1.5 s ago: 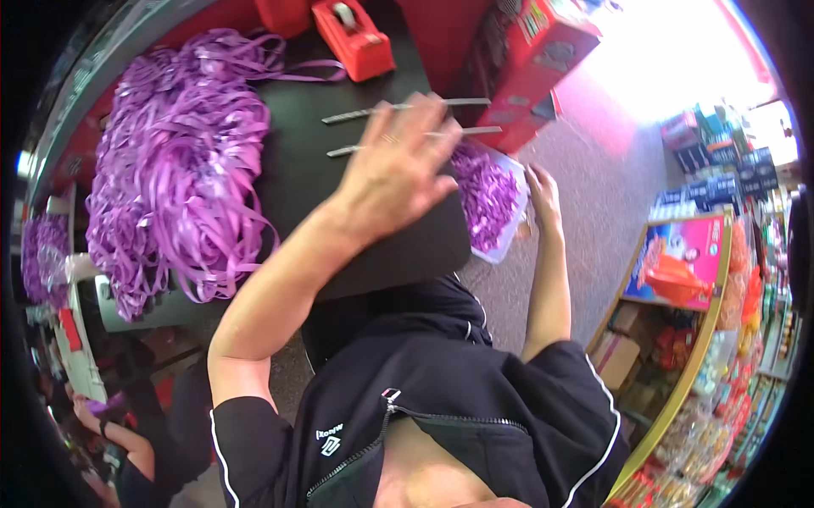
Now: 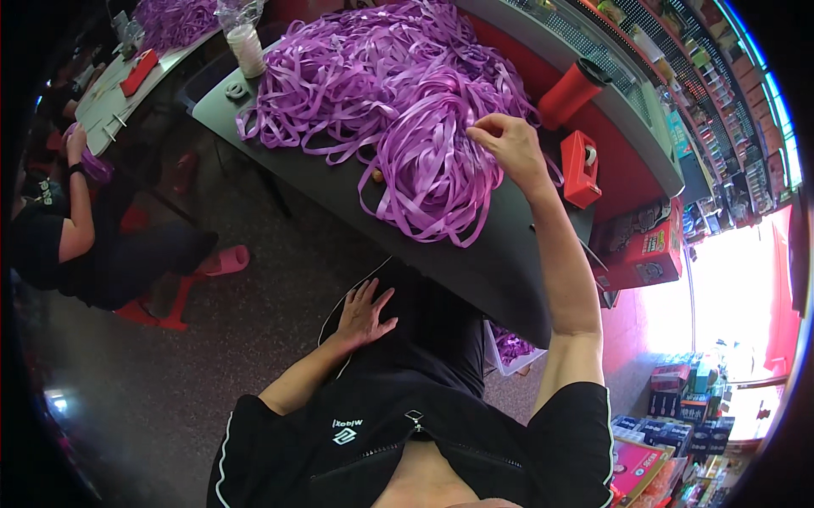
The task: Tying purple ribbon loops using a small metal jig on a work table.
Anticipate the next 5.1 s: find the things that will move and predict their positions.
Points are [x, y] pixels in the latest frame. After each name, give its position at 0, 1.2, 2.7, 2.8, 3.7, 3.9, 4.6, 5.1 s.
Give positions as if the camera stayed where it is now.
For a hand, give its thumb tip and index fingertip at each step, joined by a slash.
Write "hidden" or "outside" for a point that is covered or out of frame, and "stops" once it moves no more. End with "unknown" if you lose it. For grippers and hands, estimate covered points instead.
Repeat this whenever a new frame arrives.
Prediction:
purple ribbon loop: [468, 132] [468, 403] [582, 355] [578, 341] [587, 257] [586, 258] [577, 257] [559, 265]
left hand: [395, 320]/[391, 288] [464, 381]/[469, 367] [588, 345]/[594, 336] [596, 335]/[599, 328] [597, 248]/[601, 242] stops
right hand: [472, 132]/[477, 128] [473, 390]/[472, 377] [596, 337]/[593, 334] [603, 327]/[600, 324] [587, 264]/[581, 258] [586, 265]/[581, 258] [572, 257]/[572, 251] [526, 282]/[525, 279]

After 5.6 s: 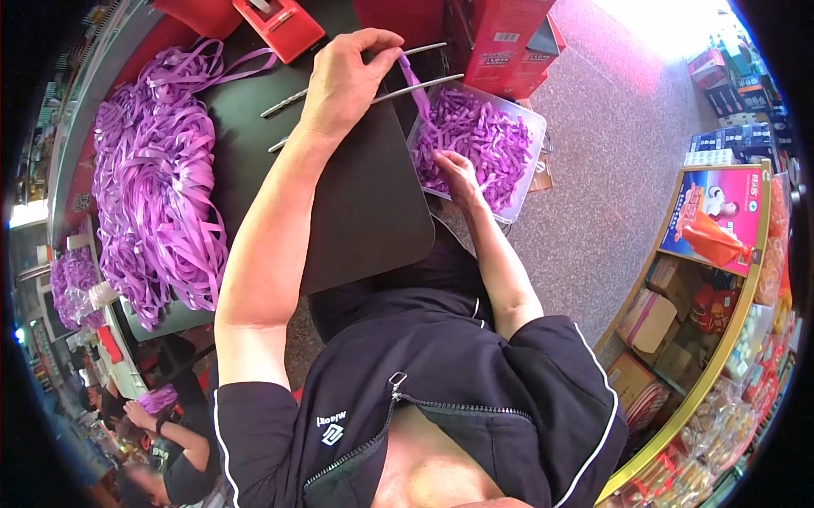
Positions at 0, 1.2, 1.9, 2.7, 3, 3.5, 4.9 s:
purple ribbon loop: [418, 99] [419, 92] [421, 111] [447, 157] [456, 192] [461, 88] [434, 77]
right hand: [437, 156]/[431, 155] [417, 142]/[418, 144] [439, 173]/[443, 168] [478, 266]/[478, 254] [484, 322]/[482, 313] [617, 215]/[523, 110] [444, 108]/[433, 115]

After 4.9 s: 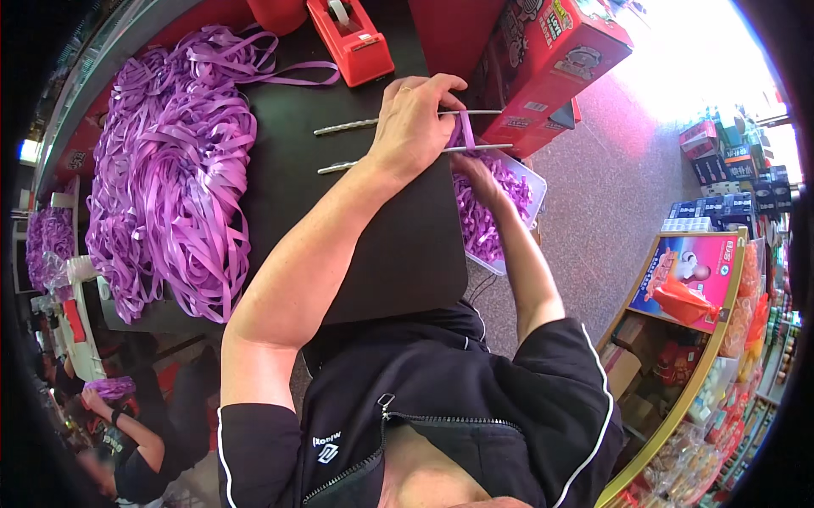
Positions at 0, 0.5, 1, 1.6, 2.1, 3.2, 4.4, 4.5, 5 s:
purple ribbon loop: [466, 132] [470, 173] [474, 181] [482, 168] [467, 92] [463, 134] stops
left hand: [452, 112]/[461, 85] [445, 109]/[456, 82] [446, 109]/[455, 82] [447, 109]/[456, 85] [446, 112]/[452, 80] [446, 110]/[460, 86] [439, 89]/[455, 101] [425, 90]/[450, 101] [417, 96]/[459, 100]
right hand: [461, 160]/[448, 164] [498, 248]/[477, 248] [509, 267]/[491, 258] [557, 236]/[509, 220] [511, 17]/[461, 25] [486, 169]/[469, 161] [508, 140]/[481, 157] [505, 142]/[487, 149] [389, 5]/[394, 18]

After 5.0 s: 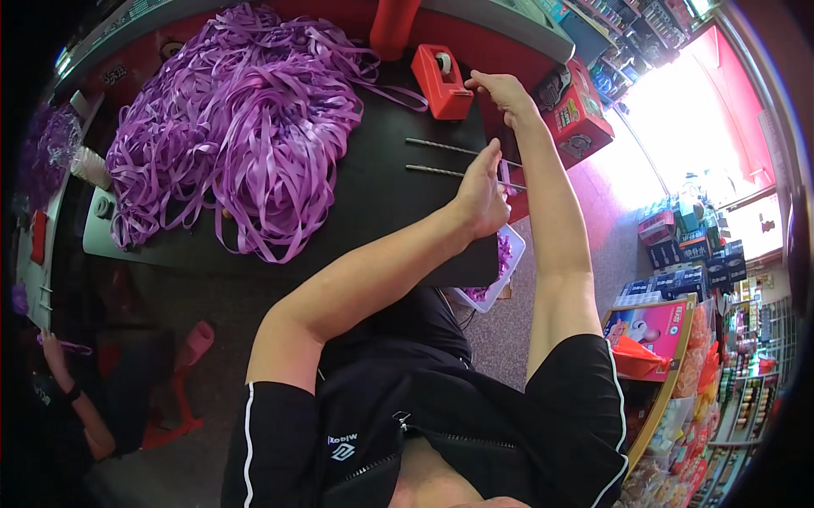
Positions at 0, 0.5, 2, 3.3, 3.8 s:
left hand: [491, 138]/[498, 153] [494, 137]/[506, 150] [490, 138]/[513, 140] [505, 160]/[505, 159] [504, 162]/[507, 164]
right hand: [473, 74]/[468, 84] [463, 68]/[466, 77] [468, 96]/[466, 103] [516, 164]/[507, 171] [530, 171]/[510, 169]

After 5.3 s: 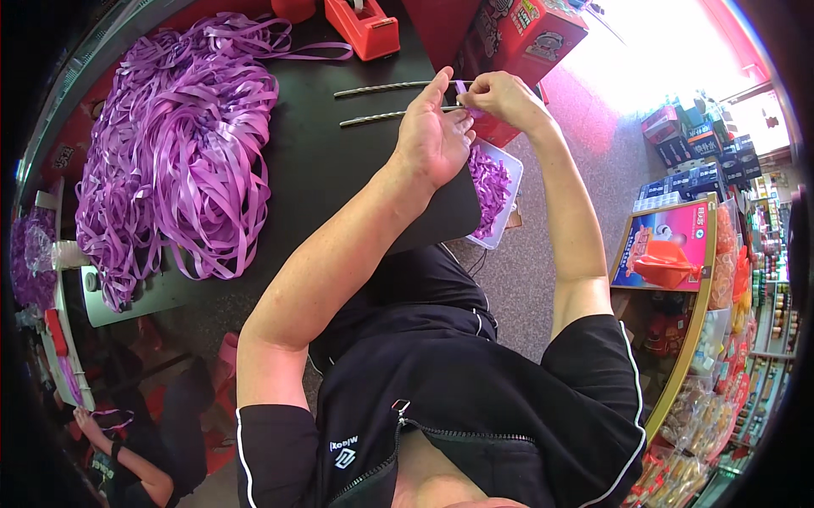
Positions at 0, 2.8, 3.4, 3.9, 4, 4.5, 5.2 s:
right hand: [463, 97]/[480, 103] [484, 95]/[468, 105] [485, 94]/[477, 100] [457, 102]/[448, 105] [457, 102]/[446, 103] [479, 116]/[475, 124] [468, 100]/[479, 100]

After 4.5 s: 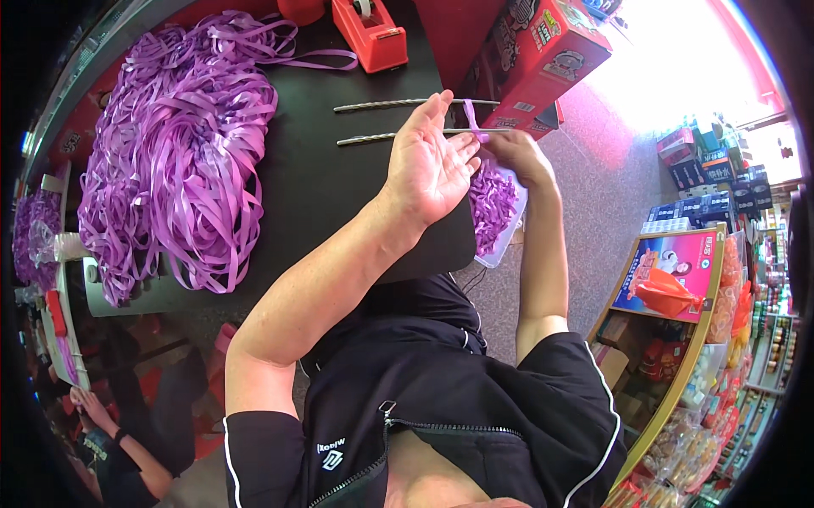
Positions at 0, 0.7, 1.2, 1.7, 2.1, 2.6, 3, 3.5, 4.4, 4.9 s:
right hand: [489, 134]/[484, 142] [477, 121]/[489, 121] [474, 115]/[492, 117] [480, 118]/[485, 115] [486, 115]/[489, 113] [496, 109]/[503, 113] [480, 118]/[482, 124] [490, 102]/[479, 92] [480, 103]/[469, 97] [470, 96]/[465, 101]

